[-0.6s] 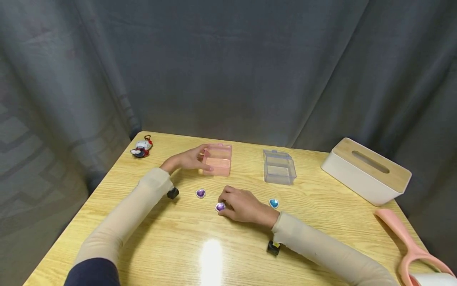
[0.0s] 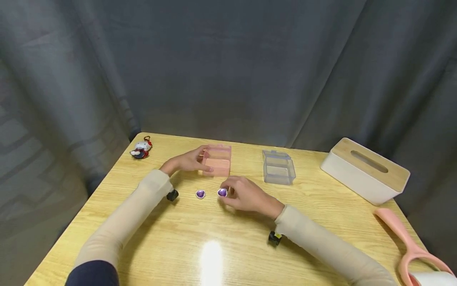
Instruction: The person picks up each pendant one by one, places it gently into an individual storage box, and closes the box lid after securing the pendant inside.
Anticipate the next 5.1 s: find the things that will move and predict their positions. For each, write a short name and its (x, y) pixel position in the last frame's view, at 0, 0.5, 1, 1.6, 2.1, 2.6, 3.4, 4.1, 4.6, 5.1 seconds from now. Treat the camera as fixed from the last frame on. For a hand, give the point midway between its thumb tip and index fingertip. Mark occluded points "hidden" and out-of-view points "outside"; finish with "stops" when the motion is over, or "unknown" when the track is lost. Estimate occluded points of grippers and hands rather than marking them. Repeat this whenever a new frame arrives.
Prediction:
purple heart pendant: (223, 192) (225, 170) (222, 160) (218, 158) (217, 159) (212, 160) (209, 163) (209, 167) stops
right hand: (222, 196) (224, 174) (221, 163) (219, 160) (217, 162) (212, 163) (208, 163) (213, 177) (200, 200) (198, 200)

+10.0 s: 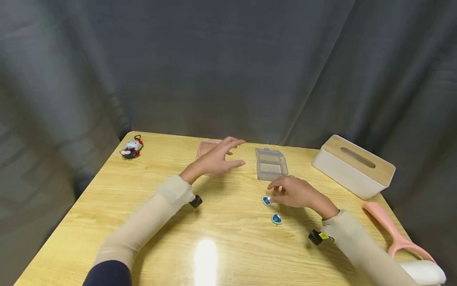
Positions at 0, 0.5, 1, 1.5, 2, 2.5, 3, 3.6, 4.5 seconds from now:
blue heart pendant: (267, 201) (267, 201) (268, 201) (283, 167) (276, 166) (269, 167) (266, 166) (266, 171) (267, 171)
left hand: (248, 152) (270, 161) (270, 164) stops
right hand: (272, 196) (270, 205) (270, 205) (285, 170) (278, 167) (272, 169) (268, 168) (270, 168) (280, 222)

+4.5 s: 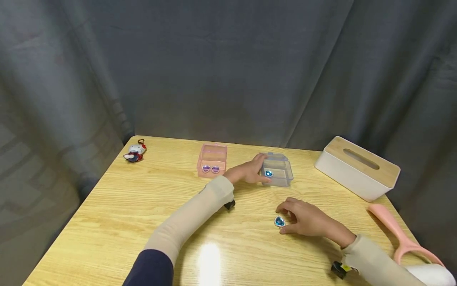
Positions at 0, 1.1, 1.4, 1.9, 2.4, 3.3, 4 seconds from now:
blue heart pendant: (280, 222) (296, 169) (290, 168) (285, 169) (282, 172) (277, 175) (277, 175)
right hand: (282, 224) (298, 171) (292, 169) (288, 171) (285, 174) (284, 173) (281, 162)

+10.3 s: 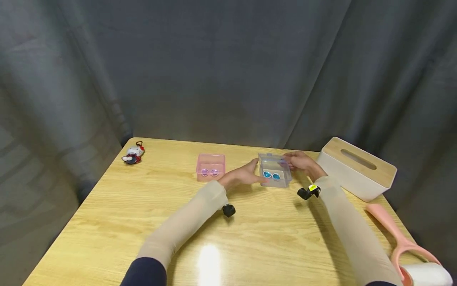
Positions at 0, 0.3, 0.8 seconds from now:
right hand: (287, 157) (285, 157) (288, 143)

